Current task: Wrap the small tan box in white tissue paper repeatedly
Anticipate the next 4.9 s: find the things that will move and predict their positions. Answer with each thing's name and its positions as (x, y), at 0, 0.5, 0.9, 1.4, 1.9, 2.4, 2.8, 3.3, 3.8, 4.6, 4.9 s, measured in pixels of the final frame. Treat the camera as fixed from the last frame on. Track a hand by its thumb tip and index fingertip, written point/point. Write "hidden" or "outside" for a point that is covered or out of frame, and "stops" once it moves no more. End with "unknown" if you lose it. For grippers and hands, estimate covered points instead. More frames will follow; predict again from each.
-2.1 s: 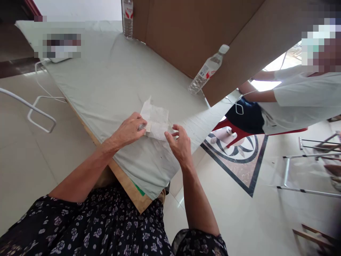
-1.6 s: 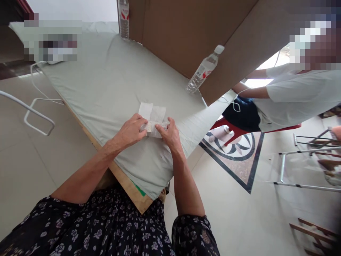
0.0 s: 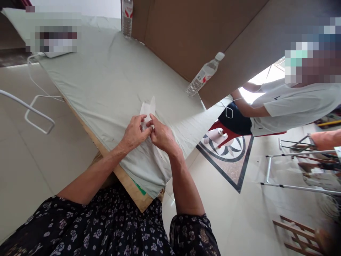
white tissue paper: (148, 114) (149, 117) (150, 115) (150, 112) (151, 113) (148, 130) (147, 126) stops
left hand: (148, 129)/(146, 117) (147, 131)/(149, 116) (147, 131)/(153, 117) (147, 131)/(153, 124) (147, 130)/(149, 121) (145, 131)/(146, 120) (147, 124)/(146, 121) (148, 130)/(146, 114) (147, 132)/(145, 124) stops
right hand: (152, 132)/(146, 115) (155, 118)/(157, 115) (148, 113)/(153, 114) (149, 112)/(152, 114) (149, 113)/(150, 113) (146, 137)/(144, 126) (147, 126)/(145, 123) (156, 124)/(158, 120) (152, 122)/(149, 124) (154, 120)/(155, 117) (150, 118)/(149, 116)

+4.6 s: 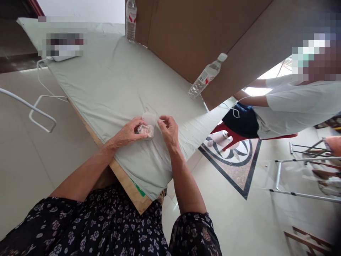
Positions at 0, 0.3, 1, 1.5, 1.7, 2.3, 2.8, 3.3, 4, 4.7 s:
white tissue paper: (148, 125) (146, 126) (144, 128) (145, 130) (144, 130) (143, 132) (145, 133) (144, 130) (146, 123) (146, 123)
small tan box: (145, 130) (145, 129) (144, 131) (144, 133) (143, 132) (143, 133) (145, 133) (144, 131) (146, 123) (146, 123)
left hand: (147, 136)/(147, 127) (147, 135)/(146, 126) (147, 127)/(143, 112) (145, 129)/(143, 114) (145, 129)/(144, 114) (145, 124)/(145, 115) (145, 124)/(146, 117) (142, 123)/(145, 116) (135, 122)/(136, 111) (141, 126)/(145, 116)
right hand: (155, 121)/(156, 118) (150, 119)/(150, 117) (142, 133)/(148, 119) (149, 125)/(152, 118) (149, 119)/(150, 116) (147, 126)/(146, 127) (148, 138)/(149, 131) (143, 137)/(140, 129) (154, 124)/(160, 111) (144, 127)/(147, 118)

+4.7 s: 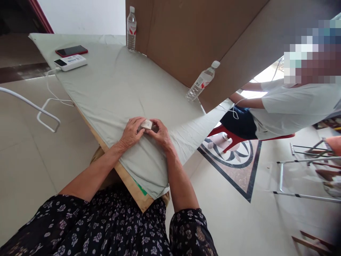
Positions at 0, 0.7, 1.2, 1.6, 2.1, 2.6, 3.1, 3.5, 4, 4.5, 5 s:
white tissue paper: (147, 125) (147, 125) (145, 125) (146, 125) (146, 114) (144, 115) (146, 115) (146, 115) (152, 111) (148, 114) (147, 115)
small tan box: (147, 125) (147, 125) (145, 125) (147, 125) (147, 112) (146, 111) (146, 109) (146, 108) (150, 110) stops
left hand: (143, 129)/(146, 119) (141, 129)/(145, 123) (140, 129)/(142, 120) (139, 124)/(138, 113) (141, 108)/(140, 101) (142, 111)/(141, 104) (144, 113)/(144, 106) (144, 113)/(144, 105) (152, 115)/(148, 104) (147, 108)/(144, 109) (145, 109)/(143, 109)
right hand: (145, 130)/(148, 121) (148, 129)/(152, 120) (146, 132)/(147, 122) (143, 131)/(148, 115) (143, 120)/(148, 108) (148, 115)/(148, 112) (149, 112)/(147, 114) (149, 109)/(147, 112) (162, 95)/(158, 100) (152, 110)/(151, 105) (150, 107)/(154, 107)

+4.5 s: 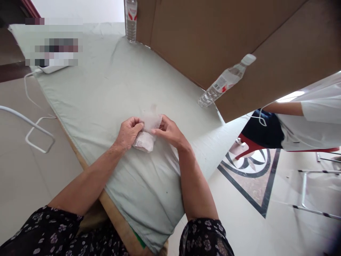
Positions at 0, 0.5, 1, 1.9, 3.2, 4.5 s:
white tissue paper: (147, 131) (147, 132) (151, 126) (150, 127) (147, 138) (149, 136)
small tan box: (147, 138) (146, 142) (146, 142) (148, 136) (194, 149) (194, 149)
left hand: (146, 124)/(142, 123) (144, 124)/(142, 123) (141, 119)/(133, 113) (139, 121)/(140, 112) (139, 146)/(146, 122) (146, 145)/(148, 123)
right hand: (152, 128)/(152, 118) (150, 121)/(156, 120) (161, 116)/(161, 123) (153, 130)/(156, 122) (191, 146)/(201, 135) (153, 136)/(157, 125)

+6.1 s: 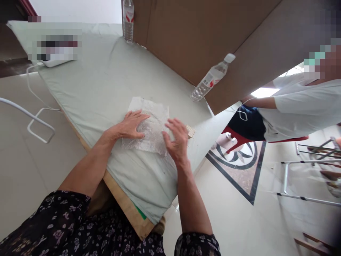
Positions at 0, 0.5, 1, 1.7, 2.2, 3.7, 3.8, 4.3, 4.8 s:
white tissue paper: (147, 127) (146, 124) (146, 124) (146, 124) (146, 124) (150, 115) (150, 116) stops
small tan box: (190, 132) (167, 128) (148, 130) (148, 127) (149, 127) (149, 127) (149, 127) (149, 127) hidden
left hand: (144, 135)/(150, 118) (139, 122)/(148, 114) (139, 125)/(148, 115) (139, 125)/(147, 116) (138, 126)/(148, 118) (147, 124)/(143, 126) (147, 123)/(144, 125) (148, 123)/(143, 125) (146, 122)/(145, 117)
right hand: (164, 132)/(164, 125) (165, 131)/(170, 122) (145, 133)/(147, 123) (144, 131)/(147, 122) (150, 141)/(151, 127) (153, 124)/(152, 127) (153, 123)/(152, 126) (156, 121)/(154, 121) (146, 129)/(144, 126)

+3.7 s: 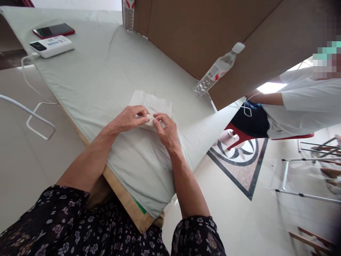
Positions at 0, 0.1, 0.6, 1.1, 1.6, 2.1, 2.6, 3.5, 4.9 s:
white tissue paper: (151, 110) (151, 111) (151, 113) (151, 113) (145, 113) (147, 112) (157, 113) (158, 117) (154, 112)
left hand: (147, 119)/(144, 121) (148, 118)/(144, 120) (148, 118)/(144, 120) (146, 117)/(146, 111) (129, 115)/(126, 110) (131, 119)/(127, 122) (145, 119)/(146, 119) (147, 124)/(152, 119) (148, 125)/(155, 111)
right hand: (154, 119)/(153, 123) (154, 118)/(153, 122) (157, 116)/(155, 117) (147, 125)/(144, 121) (147, 125)/(141, 122) (146, 124)/(142, 122) (150, 124)/(147, 114) (162, 123)/(173, 117) (155, 117)/(162, 107)

